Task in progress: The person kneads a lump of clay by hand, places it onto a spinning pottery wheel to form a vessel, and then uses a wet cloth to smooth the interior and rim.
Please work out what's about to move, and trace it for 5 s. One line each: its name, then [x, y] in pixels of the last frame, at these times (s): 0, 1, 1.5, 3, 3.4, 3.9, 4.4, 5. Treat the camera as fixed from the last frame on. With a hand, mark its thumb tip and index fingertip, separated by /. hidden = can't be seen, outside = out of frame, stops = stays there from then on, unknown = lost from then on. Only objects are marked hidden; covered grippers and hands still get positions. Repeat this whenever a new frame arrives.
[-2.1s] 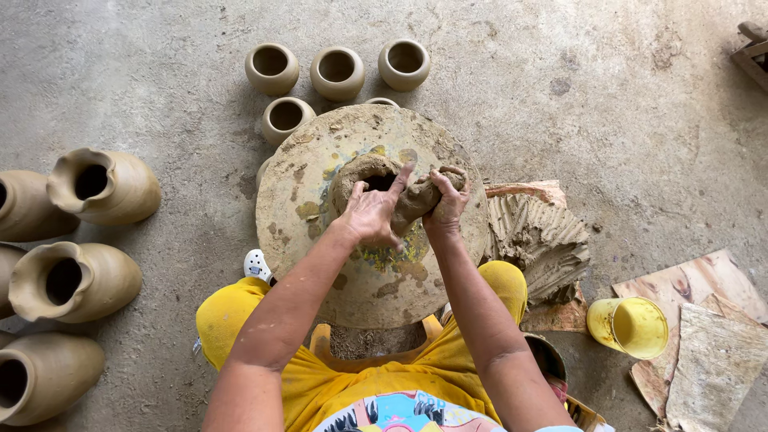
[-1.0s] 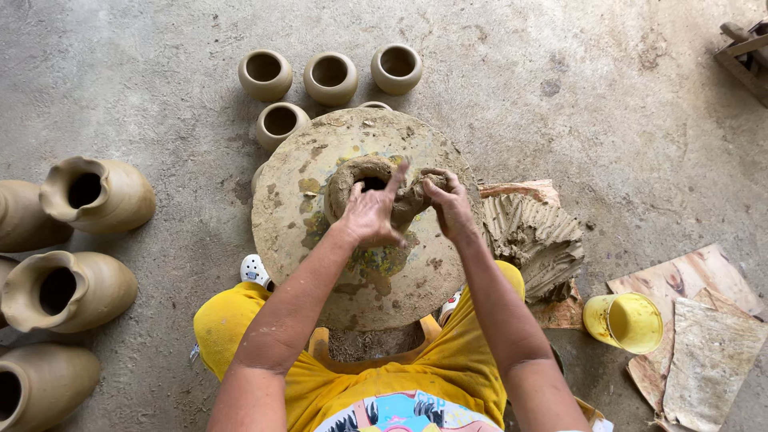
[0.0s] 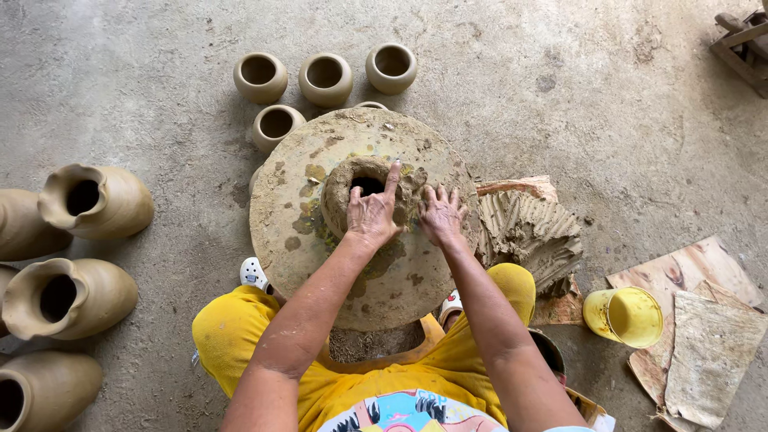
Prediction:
thick clay coil: [412, 196] [408, 205] [401, 211] hidden hidden hidden hidden hidden
left hand: [403, 230]/[391, 159] [394, 221]/[388, 161] [395, 230]/[386, 160] [380, 226]/[395, 170] [390, 224]/[393, 169] [389, 224]/[398, 163] [401, 249]/[397, 168] [405, 240]/[390, 162]
right hand: [419, 202]/[427, 185] [416, 207]/[413, 188] [426, 228]/[411, 192] [439, 188]/[461, 164] [422, 202]/[440, 181] [420, 211]/[442, 192] [436, 200]/[459, 183] [426, 216]/[453, 195]

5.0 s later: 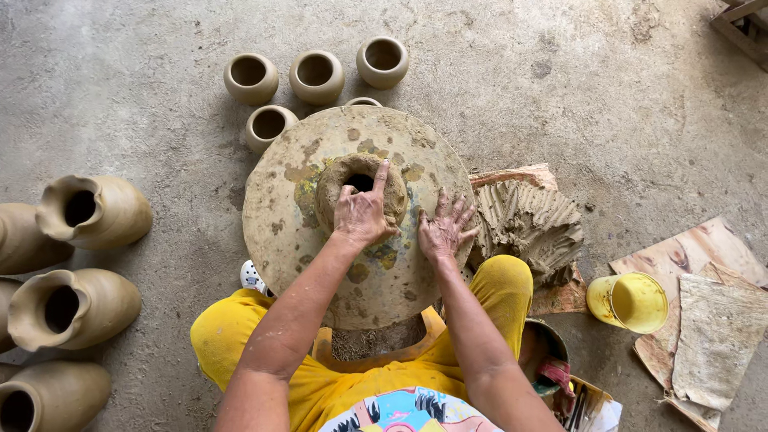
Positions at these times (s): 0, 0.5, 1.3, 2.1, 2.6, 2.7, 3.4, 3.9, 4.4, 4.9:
round pottery wheel: [358, 217] [356, 218] [353, 211] [355, 215] [360, 204] [361, 202] [360, 207] stops
left hand: [398, 238]/[379, 160] [390, 246]/[392, 167] [383, 197]/[358, 148] [274, 211]/[218, 198] [274, 223]/[242, 226] [277, 226]/[244, 231] [299, 233]/[270, 203] [319, 269]/[297, 252] [365, 296]/[339, 292] [403, 316]/[384, 283]
right hand: [421, 212]/[447, 190] [441, 194]/[467, 175] [429, 183]/[448, 168] [406, 176]/[403, 168] [410, 195]/[405, 182] [412, 195]/[406, 181] [409, 203]/[403, 184] [408, 204]/[404, 189] stops

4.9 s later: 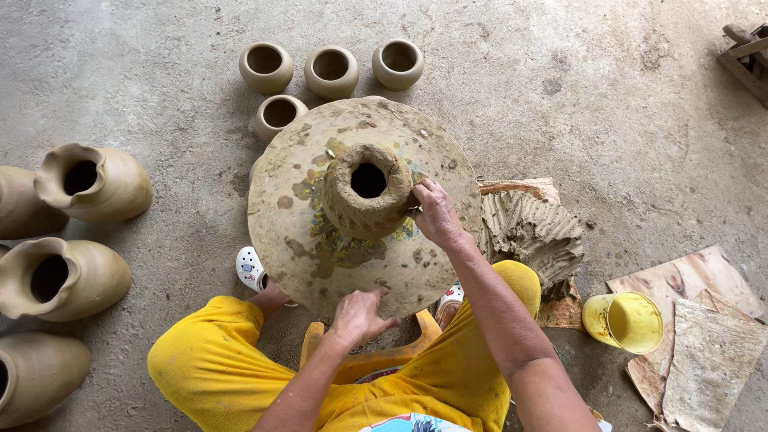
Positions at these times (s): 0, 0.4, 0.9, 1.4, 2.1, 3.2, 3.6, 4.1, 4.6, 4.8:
left hand: [401, 323]/[383, 289] [340, 275]/[332, 268] [321, 266]/[282, 236] [337, 294]/[304, 280] [397, 335]/[382, 289] [326, 277]/[292, 248] [348, 302]/[313, 277] [398, 326]/[364, 298] [267, 231]/[215, 219] [272, 246]/[238, 256]

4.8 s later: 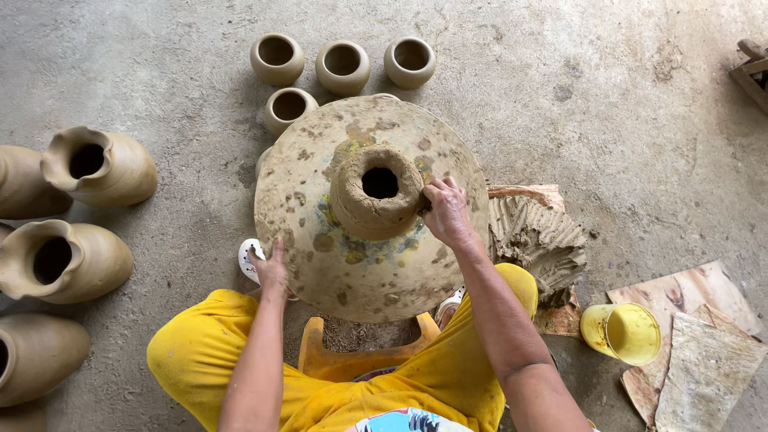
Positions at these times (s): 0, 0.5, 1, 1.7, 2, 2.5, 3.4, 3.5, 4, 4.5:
small lump of clay: [424, 202] [423, 201] [423, 202] [422, 200] [421, 200] [421, 203] outside outside [587, 267] hidden
left hand: [281, 238]/[247, 247] [369, 310]/[377, 326] [403, 333]/[405, 340] [284, 247]/[270, 262] [346, 297]/[359, 312] [403, 334]/[401, 340] [400, 336]/[400, 325] [401, 335]/[401, 324] [289, 230]/[256, 212] [286, 260]/[249, 265]
right hand: [425, 210]/[425, 197] [421, 208]/[424, 198] [419, 212]/[424, 199] [422, 208]/[424, 196] [428, 207]/[424, 194] [425, 214]/[423, 199] [767, 245]/outside outside [569, 260]/[574, 265] [413, 194]/[415, 167]

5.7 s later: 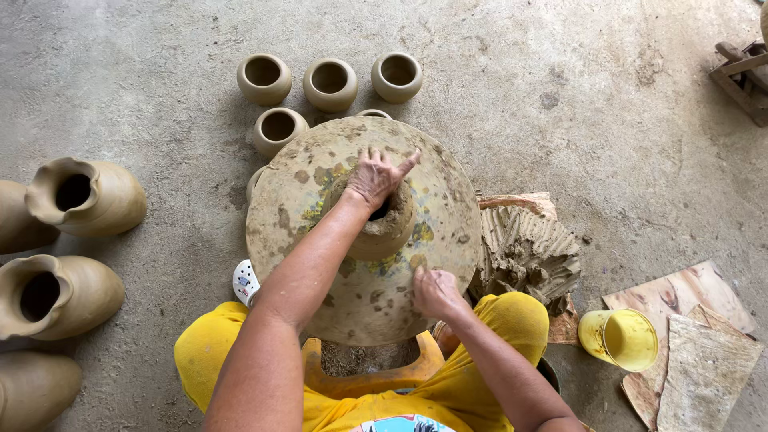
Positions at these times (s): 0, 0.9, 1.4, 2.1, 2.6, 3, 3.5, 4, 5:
left hand: [393, 166]/[419, 147] [382, 173]/[408, 143] [386, 174]/[414, 148] [386, 177]/[416, 151] [376, 175]/[404, 145] [373, 184]/[393, 139] [383, 162]/[408, 148] [376, 176]/[402, 147] [369, 178]/[391, 136]
right hand: [421, 279]/[422, 269] [422, 271]/[426, 278] [413, 267]/[425, 247] [396, 289]/[420, 292] [412, 261]/[416, 258] [412, 270]/[425, 273] [408, 273]/[421, 268] [408, 283]/[423, 284] [401, 285]/[421, 289]

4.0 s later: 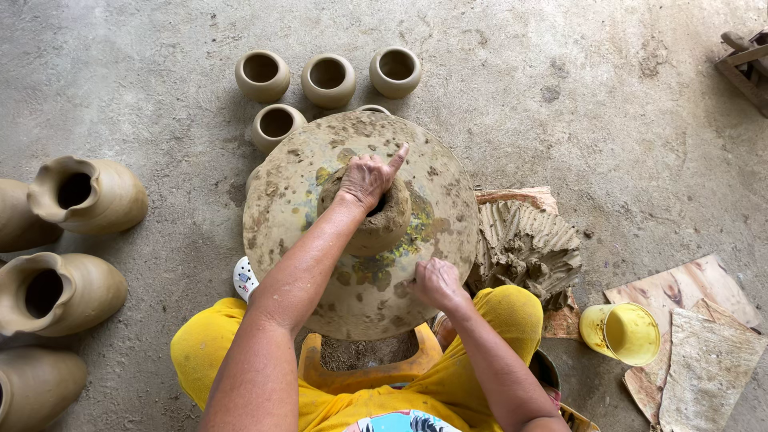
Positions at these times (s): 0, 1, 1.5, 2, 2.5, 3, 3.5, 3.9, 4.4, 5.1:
left hand: [378, 171]/[404, 142] [371, 174]/[393, 131] [376, 159]/[412, 140] [385, 167]/[409, 143] [373, 177]/[399, 135] [387, 168]/[419, 151] [383, 169]/[414, 142] [370, 178]/[392, 135] [382, 172]/[417, 133] [387, 169]/[415, 141]
right hand: [409, 279]/[425, 280] [402, 281]/[423, 286] [416, 250]/[436, 221] [399, 286]/[415, 280] [415, 272]/[429, 265] [393, 298]/[413, 295] [411, 257]/[433, 230] [400, 285]/[417, 277] [413, 268]/[415, 273] [392, 297]/[411, 291]

